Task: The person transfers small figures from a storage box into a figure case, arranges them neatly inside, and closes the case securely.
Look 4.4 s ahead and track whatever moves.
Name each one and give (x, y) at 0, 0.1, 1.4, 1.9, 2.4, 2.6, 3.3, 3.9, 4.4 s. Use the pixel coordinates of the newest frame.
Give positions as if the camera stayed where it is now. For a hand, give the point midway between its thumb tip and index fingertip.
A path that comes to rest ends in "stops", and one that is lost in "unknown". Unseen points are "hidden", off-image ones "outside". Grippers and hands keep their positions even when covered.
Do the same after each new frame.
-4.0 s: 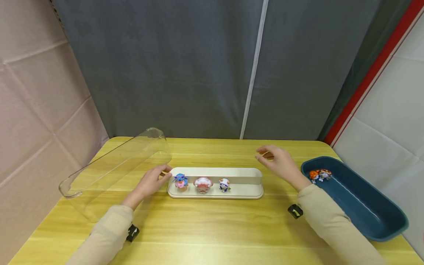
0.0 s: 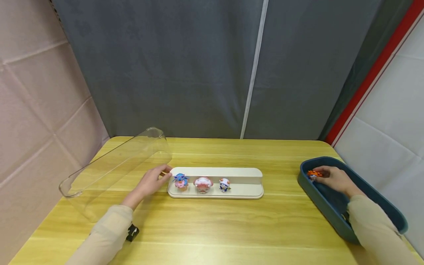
small orange-headed figure: (313, 175) (314, 175) (320, 167) (321, 162) (310, 159) (304, 159) (278, 166) (257, 176) (246, 183)
right hand: (315, 176) (315, 176) (322, 166) (324, 161) (313, 158) (307, 158) (279, 165) (258, 176) (245, 183)

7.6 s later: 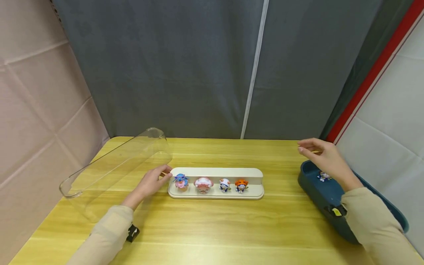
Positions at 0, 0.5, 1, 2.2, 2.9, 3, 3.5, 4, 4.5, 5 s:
small figure with brown striped hat: (325, 176) (325, 176) (325, 176) (325, 176) (324, 175) (324, 175) (324, 175) (325, 169) (326, 163) (322, 157)
right hand: (301, 148) (324, 145) (334, 150) (328, 169) (327, 172) (327, 172) (327, 172) (329, 168) (330, 161) (326, 156)

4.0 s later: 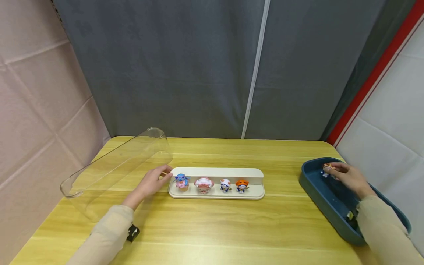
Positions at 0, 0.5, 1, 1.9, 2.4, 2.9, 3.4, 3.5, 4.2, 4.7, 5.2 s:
small figure with brown striped hat: (327, 170) (328, 163) (323, 158) (301, 155) (280, 166) (264, 178) (258, 184) stops
right hand: (330, 168) (332, 162) (328, 156) (303, 153) (280, 163) (264, 177) (258, 184) stops

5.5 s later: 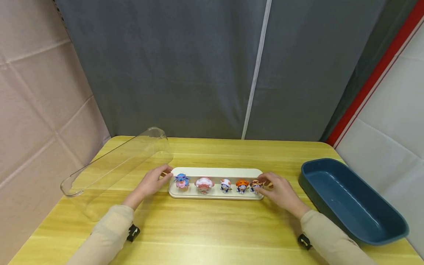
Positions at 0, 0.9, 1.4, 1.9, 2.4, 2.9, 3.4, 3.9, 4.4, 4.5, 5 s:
clear plastic case cover: (120, 170) (120, 170) (120, 170) (120, 170) (120, 170) (120, 170) (120, 169) (119, 170) (119, 167) (120, 161) (131, 140)
left hand: (172, 174) (172, 174) (168, 166) (154, 159) (136, 156) (130, 161) (128, 161) (126, 162) (126, 157) (125, 154) (129, 135)
right hand: (257, 186) (264, 193) stops

